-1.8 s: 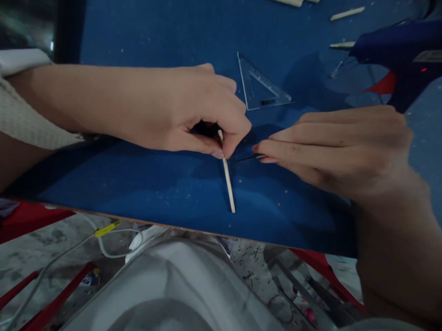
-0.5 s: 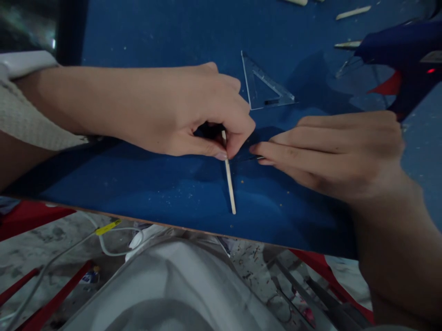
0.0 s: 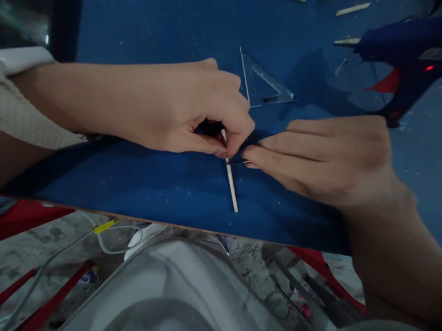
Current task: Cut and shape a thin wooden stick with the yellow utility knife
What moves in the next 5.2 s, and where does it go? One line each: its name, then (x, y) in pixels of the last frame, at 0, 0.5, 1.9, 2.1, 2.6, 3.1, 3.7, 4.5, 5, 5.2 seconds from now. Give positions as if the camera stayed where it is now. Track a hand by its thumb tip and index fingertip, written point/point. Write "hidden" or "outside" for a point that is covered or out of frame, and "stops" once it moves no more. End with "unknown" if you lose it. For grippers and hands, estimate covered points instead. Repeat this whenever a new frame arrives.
yellow utility knife: (246, 162) (261, 158) (261, 163) (260, 161) (253, 156) (251, 155) (252, 156) (251, 158) (254, 159) (245, 162)
left hand: (255, 145)/(209, 154) (250, 148)/(214, 157) (227, 151)/(216, 159) (227, 151)/(219, 161) (230, 148)/(215, 160) (231, 150)/(215, 159) (232, 155)/(215, 163) (240, 147)/(219, 162) (259, 144)/(220, 157) (260, 159)/(222, 158)
right hand: (256, 153)/(256, 158) (251, 153)/(256, 155) (265, 177)/(248, 160) (269, 163)/(253, 157) (254, 158)/(237, 138) (251, 156)/(240, 146) (258, 155)/(245, 152) (262, 156)/(245, 155) (263, 157)/(247, 156) (257, 156)/(245, 158)

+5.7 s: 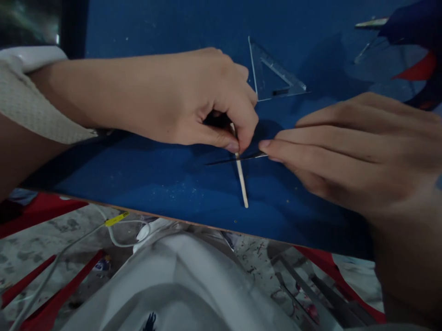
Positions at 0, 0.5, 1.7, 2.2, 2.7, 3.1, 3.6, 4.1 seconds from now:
yellow utility knife: (262, 155) (265, 151) (263, 152) (270, 150) (269, 150) (264, 154) (270, 153) (275, 148)
left hand: (280, 149)/(226, 152) (264, 129)/(229, 148) (270, 129)/(232, 152) (269, 129)/(234, 152) (273, 126)/(237, 151) (263, 126)/(245, 153) (279, 120)/(230, 151) (262, 119)/(240, 151)
right hand: (273, 147)/(257, 152) (277, 143)/(263, 146) (278, 141)/(261, 143) (279, 144)/(268, 144) (277, 141)/(262, 145) (282, 141)/(261, 148) (283, 143)/(265, 149) (278, 139)/(262, 145)

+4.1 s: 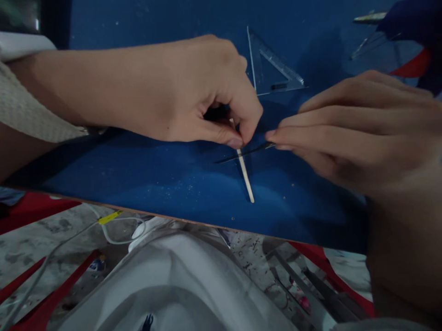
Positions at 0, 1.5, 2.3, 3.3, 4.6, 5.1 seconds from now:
yellow utility knife: (271, 145) (264, 148) (290, 137) (274, 143) (274, 142) (258, 146)
left hand: (258, 116)/(236, 148) (262, 129)/(234, 152) (252, 119)/(230, 151) (257, 124)/(234, 148) (253, 116)/(233, 147) (263, 129)/(227, 150)
right hand: (274, 136)/(258, 142) (268, 137)/(257, 141) (293, 132)/(280, 132) (281, 139)/(264, 142) (270, 137)/(260, 143) (267, 142)/(263, 147)

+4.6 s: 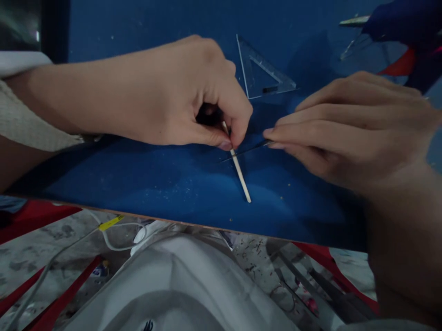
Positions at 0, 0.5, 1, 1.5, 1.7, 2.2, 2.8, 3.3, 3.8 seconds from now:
yellow utility knife: (269, 143) (253, 147) (254, 150) (257, 150) (273, 141) (257, 147) (267, 145) (256, 147) (250, 151)
left hand: (245, 118)/(229, 149) (255, 130)/(223, 152) (252, 128)/(224, 153) (250, 129)/(226, 155) (250, 129)/(221, 153) (241, 131)/(226, 153) (252, 122)/(222, 152) (254, 120)/(223, 151) (259, 119)/(224, 151)
right hand: (265, 137)/(255, 144) (262, 143)/(258, 147) (264, 141)/(264, 150) (266, 145)/(261, 149) (268, 136)/(259, 142) (260, 137)/(254, 146) (253, 134)/(253, 145) (260, 136)/(257, 148) (253, 132)/(254, 144)

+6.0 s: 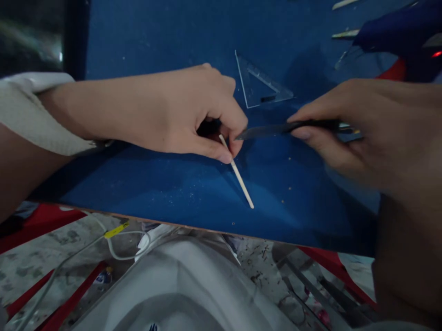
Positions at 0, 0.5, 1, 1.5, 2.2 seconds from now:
thin wooden stick: (236, 171) (241, 169) (258, 155) (261, 157) (259, 150)
yellow utility knife: (307, 125) (328, 135) (344, 126) stops
left hand: (248, 147)/(221, 160) (241, 152)/(228, 161) (258, 154)/(243, 156) (261, 154)/(240, 161) (254, 149)/(244, 153)
right hand: (288, 121)/(283, 120) (278, 139)/(285, 128) (261, 155)/(255, 158) (261, 160)/(251, 167) (258, 156)/(254, 165)

